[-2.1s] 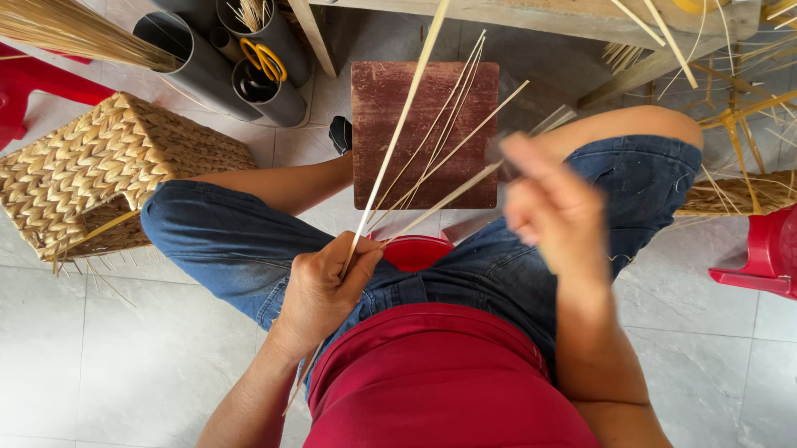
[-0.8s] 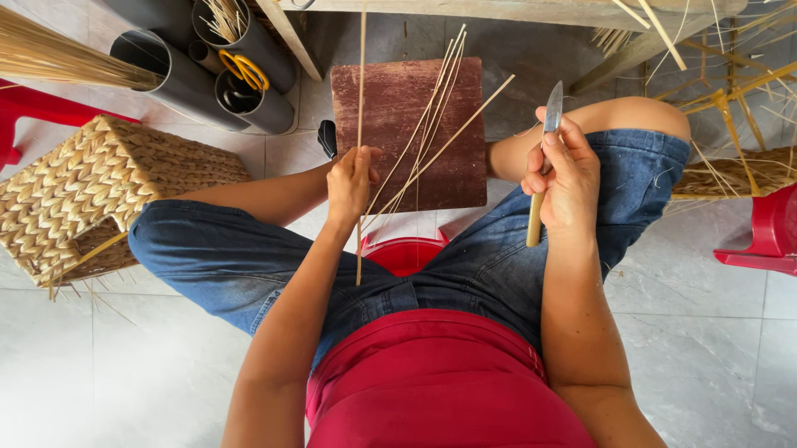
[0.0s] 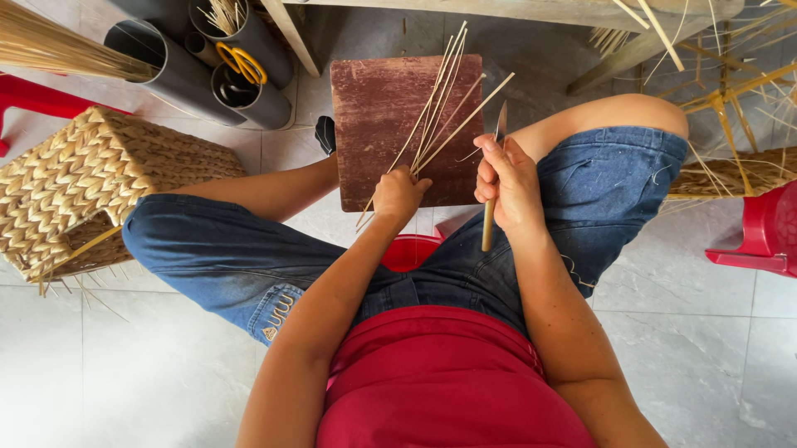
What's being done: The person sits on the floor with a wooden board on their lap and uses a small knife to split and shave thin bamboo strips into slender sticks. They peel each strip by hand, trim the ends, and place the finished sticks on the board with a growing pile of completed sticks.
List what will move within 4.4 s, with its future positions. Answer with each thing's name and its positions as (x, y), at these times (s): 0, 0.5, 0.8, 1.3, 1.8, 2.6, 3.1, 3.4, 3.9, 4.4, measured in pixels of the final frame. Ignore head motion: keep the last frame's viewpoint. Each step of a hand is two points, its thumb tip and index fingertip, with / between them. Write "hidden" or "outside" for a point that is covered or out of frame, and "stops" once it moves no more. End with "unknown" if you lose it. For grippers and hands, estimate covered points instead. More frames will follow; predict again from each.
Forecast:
small knife with wooden handle: (494, 174) (485, 159) (491, 157) (476, 179) (476, 191) (494, 179) (487, 180) (488, 177) (479, 188) (484, 169)
long pale bamboo strip: (423, 147) (416, 134) (425, 122) (405, 124) (378, 126) (393, 131) (398, 125) (371, 125) (396, 109) (444, 130)
left hand: (437, 173)/(418, 176) (420, 155)/(405, 162) (423, 159)/(413, 164) (417, 154)/(414, 156) (416, 180)/(418, 179) (419, 191)/(418, 193) (422, 161)/(419, 164) (373, 134)/(377, 130) (393, 158)/(399, 142) (384, 179)/(386, 160)
right hand: (490, 138)/(479, 141) (490, 119)/(468, 125) (494, 119)/(472, 124) (462, 152)/(453, 126) (458, 175)/(443, 143) (485, 148)/(477, 113) (474, 145)/(470, 122) (471, 146)/(463, 128) (471, 164)/(448, 131) (466, 145)/(448, 96)

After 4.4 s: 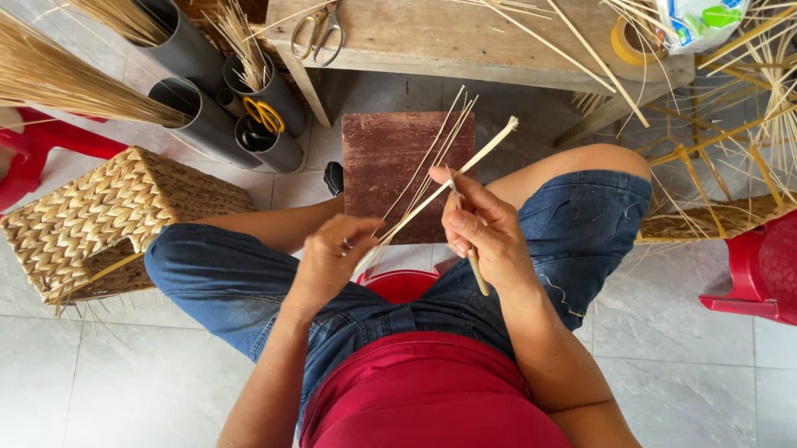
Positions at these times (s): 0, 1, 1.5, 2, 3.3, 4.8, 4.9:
small knife with wooden handle: (467, 234) (402, 217) (446, 220) (409, 236) (406, 267) stops
long pale bamboo strip: (433, 197) (345, 191) (384, 166) (368, 216) (374, 227) stops
left hand: (378, 237)/(380, 219) (311, 125)/(301, 94) (200, 121)/(134, 84) (390, 272)/(408, 240) (373, 238)/(366, 215) (373, 242)/(373, 216) (376, 242)/(373, 216)
right hand: (451, 213)/(437, 170) (370, 230)/(364, 203) (413, 212)/(408, 224) (383, 218)/(367, 217) (418, 256)/(391, 205) (419, 257)/(394, 210) (420, 256)/(393, 211)

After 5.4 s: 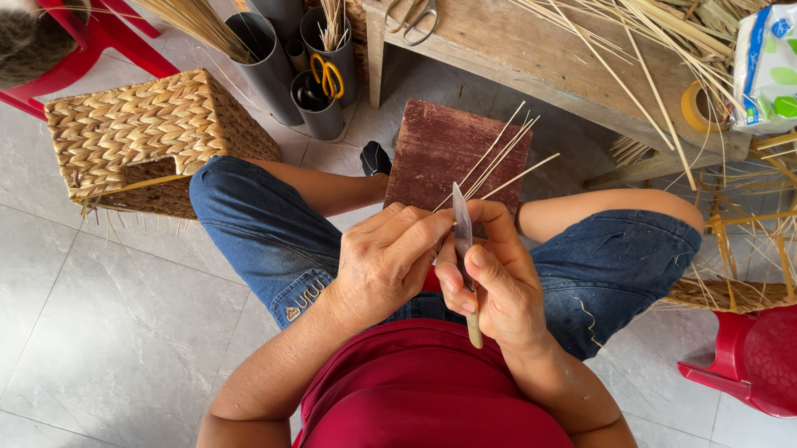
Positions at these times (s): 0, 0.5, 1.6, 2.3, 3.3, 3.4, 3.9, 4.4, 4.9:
small knife with wooden handle: (466, 264) (463, 262) (462, 260) (444, 265) (421, 259) (421, 253) (437, 257) (416, 266) (457, 227)
long pale bamboo strip: (446, 229) (442, 227) (441, 225) (419, 234) (398, 190) (398, 177) (430, 160) (400, 140) (376, 143)
left hand: (439, 240)/(451, 216) (440, 232)/(439, 221) (439, 231)/(438, 213) (428, 226)/(414, 226) (413, 151)/(406, 155) (415, 136)/(415, 112) (421, 181)/(426, 171) (419, 131)/(422, 126) (371, 86)/(379, 82)
right hand: (483, 251)/(463, 214) (475, 245)/(456, 210) (474, 243)/(457, 214) (446, 245)/(432, 224) (397, 222)/(392, 216) (404, 218)/(397, 212) (411, 212)/(403, 206) (383, 236)/(378, 230) (441, 202)/(423, 207)

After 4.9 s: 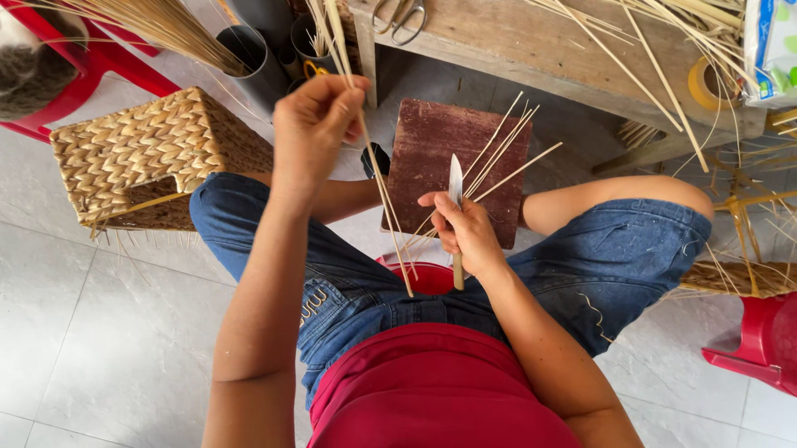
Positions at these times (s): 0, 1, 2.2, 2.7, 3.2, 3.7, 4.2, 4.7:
small knife with wooden handle: (457, 221) (469, 222) (479, 247) (511, 225) (514, 256) (513, 268) (511, 279) (508, 280)
long pale bamboo strip: (367, 143) (447, 153) (474, 179) (443, 153) (507, 199) (504, 243) (500, 259) (498, 264)
slender split bamboo sliver: (361, 149) (382, 137) (460, 203) hidden hidden hidden hidden hidden
left hand: (358, 86)/(366, 81) (379, 123)/(388, 118) (476, 157)/(474, 153) (445, 166)/(456, 154) (492, 213)/(498, 204) (481, 262)/(485, 274) (475, 270)/(479, 293) (474, 280)/(476, 304)
right hand: (439, 197)/(422, 204) (449, 202)/(440, 206) (455, 225)/(452, 225) (514, 221)/(494, 200) (510, 273)/(528, 201) (501, 277)/(506, 228) (503, 286)/(504, 240) (500, 287)/(501, 248)

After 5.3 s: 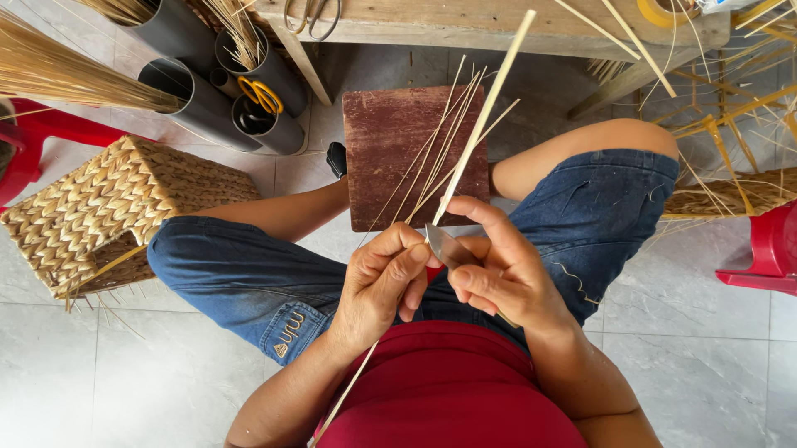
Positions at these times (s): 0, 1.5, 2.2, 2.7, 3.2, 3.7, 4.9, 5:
small knife with wooden handle: (471, 271) (659, 182) (533, 171) (520, 183) (656, 194) (665, 194) (627, 89) (622, 89)
long pale bamboo strip: (433, 227) (376, 223) (449, 174) (433, 178) (397, 146) (437, 148) hidden hidden
left hand: (418, 246)/(431, 265) (362, 238)/(371, 253) (432, 188)/(433, 183) (415, 188)/(427, 170) (380, 167)/(383, 160) (431, 157)/(427, 143) (433, 199)/(440, 173) (433, 199)/(440, 173)
right hand: (459, 273)/(450, 202) (727, 130)/(747, 111) (519, 181)/(563, 110) (500, 193)/(514, 133) (720, 149)/(758, 118) (740, 157)/(735, 128) (584, 70)/(596, 59) (580, 64)/(591, 58)

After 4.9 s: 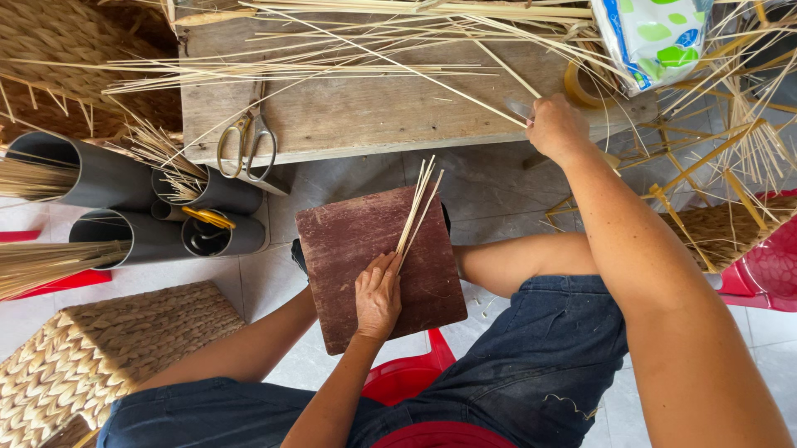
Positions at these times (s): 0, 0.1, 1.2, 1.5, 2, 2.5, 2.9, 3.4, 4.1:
small knife with wooden handle: (563, 134) (558, 136) (562, 112) (577, 125) (637, 114) (411, 269) (414, 298) (468, 332) (485, 432)
bunch of slender bamboo sticks: (402, 249) (403, 250) (405, 252) (404, 250) (399, 245) (377, 265) stops
long flat bamboo strip: (511, 72) (511, 72) (524, 92) (543, 112) (580, 68) (277, 324) (174, 426) outside (295, 383)
left hand: (399, 267)/(401, 242) (399, 267)/(402, 242) (402, 272)/(404, 248) (402, 267)/(405, 242) (402, 252)/(402, 225) (180, 431)/(151, 370) outside (385, 380)/(398, 359) (413, 409)/(416, 387)
right hand: (520, 121)/(529, 109) (515, 117)/(524, 109) (527, 99)/(540, 91) (536, 115)/(546, 113) (607, 104)/(623, 107) (384, 267)/(379, 256) (399, 300)/(379, 286) (488, 320)/(426, 301) (497, 425)/(436, 355)

